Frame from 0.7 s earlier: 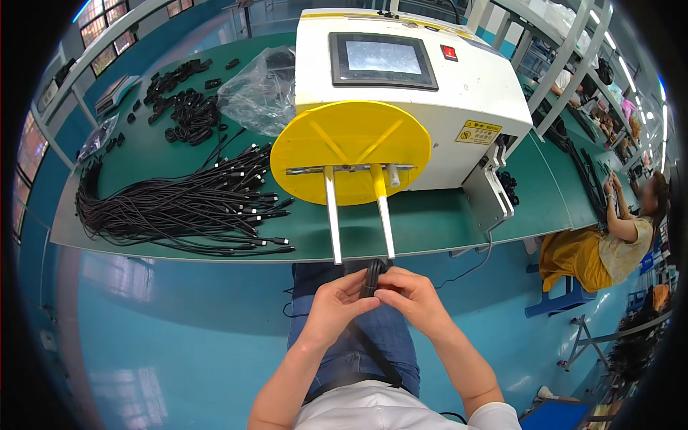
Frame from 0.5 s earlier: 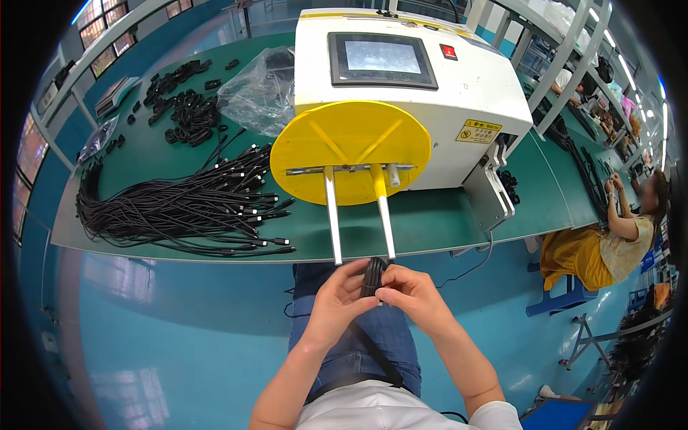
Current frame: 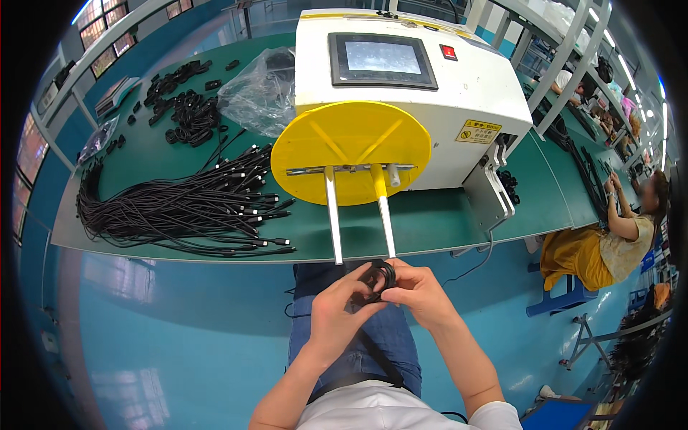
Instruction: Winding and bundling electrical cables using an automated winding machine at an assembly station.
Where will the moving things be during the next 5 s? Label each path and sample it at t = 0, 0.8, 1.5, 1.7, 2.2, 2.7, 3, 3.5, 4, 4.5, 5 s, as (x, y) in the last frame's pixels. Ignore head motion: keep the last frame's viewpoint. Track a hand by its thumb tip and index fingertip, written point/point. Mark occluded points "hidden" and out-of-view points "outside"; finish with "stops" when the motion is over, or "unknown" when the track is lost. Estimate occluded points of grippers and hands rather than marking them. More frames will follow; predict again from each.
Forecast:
coiled black cable: (374, 282) (382, 280) (379, 294) (375, 296) (361, 280) (361, 283) (359, 281) (359, 286) (351, 293) (349, 293) (340, 295)
left hand: (381, 305)/(368, 287) (366, 296)/(369, 279) (378, 308)/(379, 301) (376, 310)/(375, 302) (371, 291)/(352, 255) (383, 295)/(378, 273) (379, 295)/(373, 273) (377, 304)/(374, 279) (345, 281)/(374, 278) (331, 269)/(359, 265) (313, 269)/(341, 277)
right hand: (384, 295)/(378, 289) (391, 283)/(383, 269) (385, 288)/(379, 268) (379, 289)/(374, 270) (381, 278)/(375, 263) (381, 285)/(381, 277) (371, 294)/(376, 287) (369, 300)/(374, 294) (387, 283)/(378, 277) (365, 300)/(363, 291) (343, 310)/(343, 298)

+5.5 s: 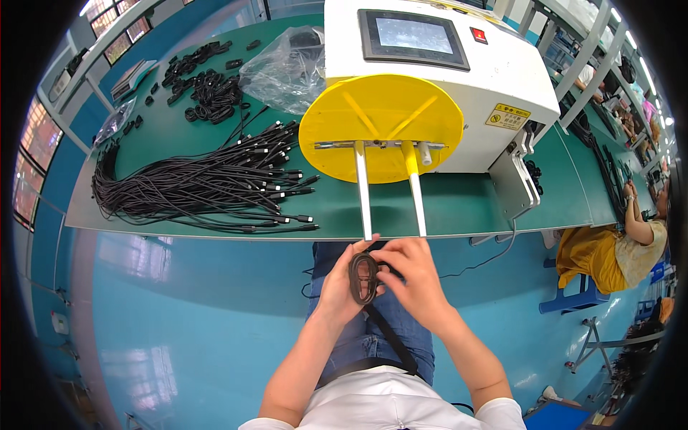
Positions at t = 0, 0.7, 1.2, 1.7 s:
coiled black cable: (363, 278) (363, 275) (327, 261) (306, 242)
left hand: (346, 245)/(376, 240) (356, 248)/(374, 239) (316, 252)/(319, 227) (296, 240)/(297, 219)
right hand: (382, 274)/(378, 256) (378, 266)/(380, 247) (345, 273)/(337, 257) (342, 251)/(335, 232)

